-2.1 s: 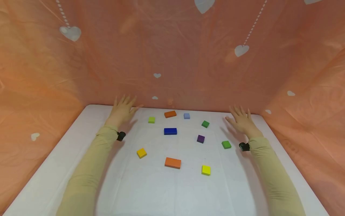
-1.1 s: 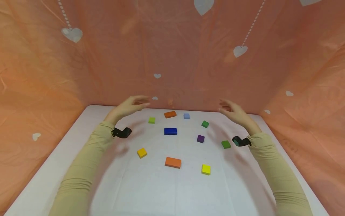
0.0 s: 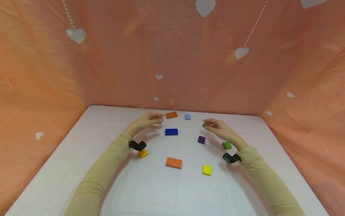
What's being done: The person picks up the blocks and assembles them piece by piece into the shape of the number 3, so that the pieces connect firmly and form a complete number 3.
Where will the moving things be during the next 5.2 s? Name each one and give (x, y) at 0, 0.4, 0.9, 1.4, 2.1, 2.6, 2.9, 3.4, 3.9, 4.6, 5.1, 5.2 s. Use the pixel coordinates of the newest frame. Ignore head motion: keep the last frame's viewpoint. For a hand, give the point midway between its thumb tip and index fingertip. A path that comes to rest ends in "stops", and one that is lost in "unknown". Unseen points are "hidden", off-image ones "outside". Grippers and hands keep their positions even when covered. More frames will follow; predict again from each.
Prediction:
dark blue rectangular block: (171, 132) (171, 132) (171, 132) (171, 132) (170, 130) (165, 131) stops
purple square block: (202, 140) (202, 140) (202, 140) (201, 139) (198, 136) (188, 131) (184, 130) (177, 132) (174, 132) stops
left hand: (161, 119) (165, 125) (167, 129) (168, 131) (167, 131) (162, 131) (160, 131) (160, 132) (160, 132) (161, 133) (158, 129) (157, 129)
right hand: (203, 125) (200, 130) (198, 136) (198, 139) (194, 136) (185, 132) (181, 132) (174, 132) (171, 133) stops

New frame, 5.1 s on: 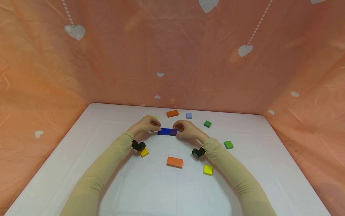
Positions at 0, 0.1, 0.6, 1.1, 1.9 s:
right hand: (172, 132) (172, 132) (173, 132) (180, 122) (203, 113)

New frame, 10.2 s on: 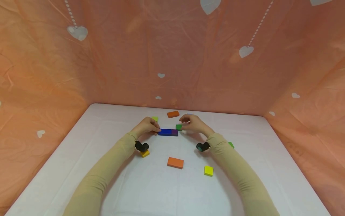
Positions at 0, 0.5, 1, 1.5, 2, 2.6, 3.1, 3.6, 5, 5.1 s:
green square block: (231, 145) (231, 145) (231, 145) (231, 145) (231, 145) (231, 145) (231, 145) (230, 145) (210, 136) (207, 135)
right hand: (179, 125) (182, 120) (195, 117) (216, 120) (232, 129) (233, 141) (229, 145) (228, 146) (210, 137) (207, 136)

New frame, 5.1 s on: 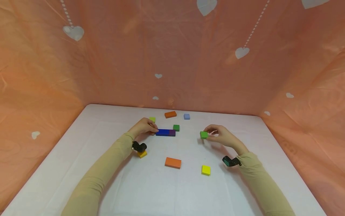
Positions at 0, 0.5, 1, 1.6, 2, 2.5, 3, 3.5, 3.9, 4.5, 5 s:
green square block: (204, 135) (190, 135) (181, 138) (177, 138) stops
right hand: (204, 136) (189, 135) (180, 137) (176, 139) (176, 140) (176, 140) (175, 139) (176, 139) (179, 136) (192, 136) (202, 147)

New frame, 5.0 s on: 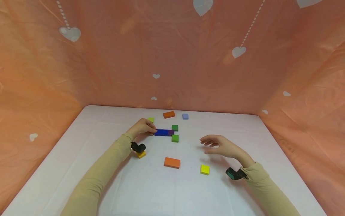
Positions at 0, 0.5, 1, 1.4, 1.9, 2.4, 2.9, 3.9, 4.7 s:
bright yellow square block: (205, 170) (205, 170) (205, 170) (205, 169) (205, 170) (202, 164) (191, 152) (177, 147) (176, 148)
right hand: (200, 147) (202, 159) (202, 168) (202, 170) (202, 171) (200, 166) (188, 153) (174, 148) (172, 149)

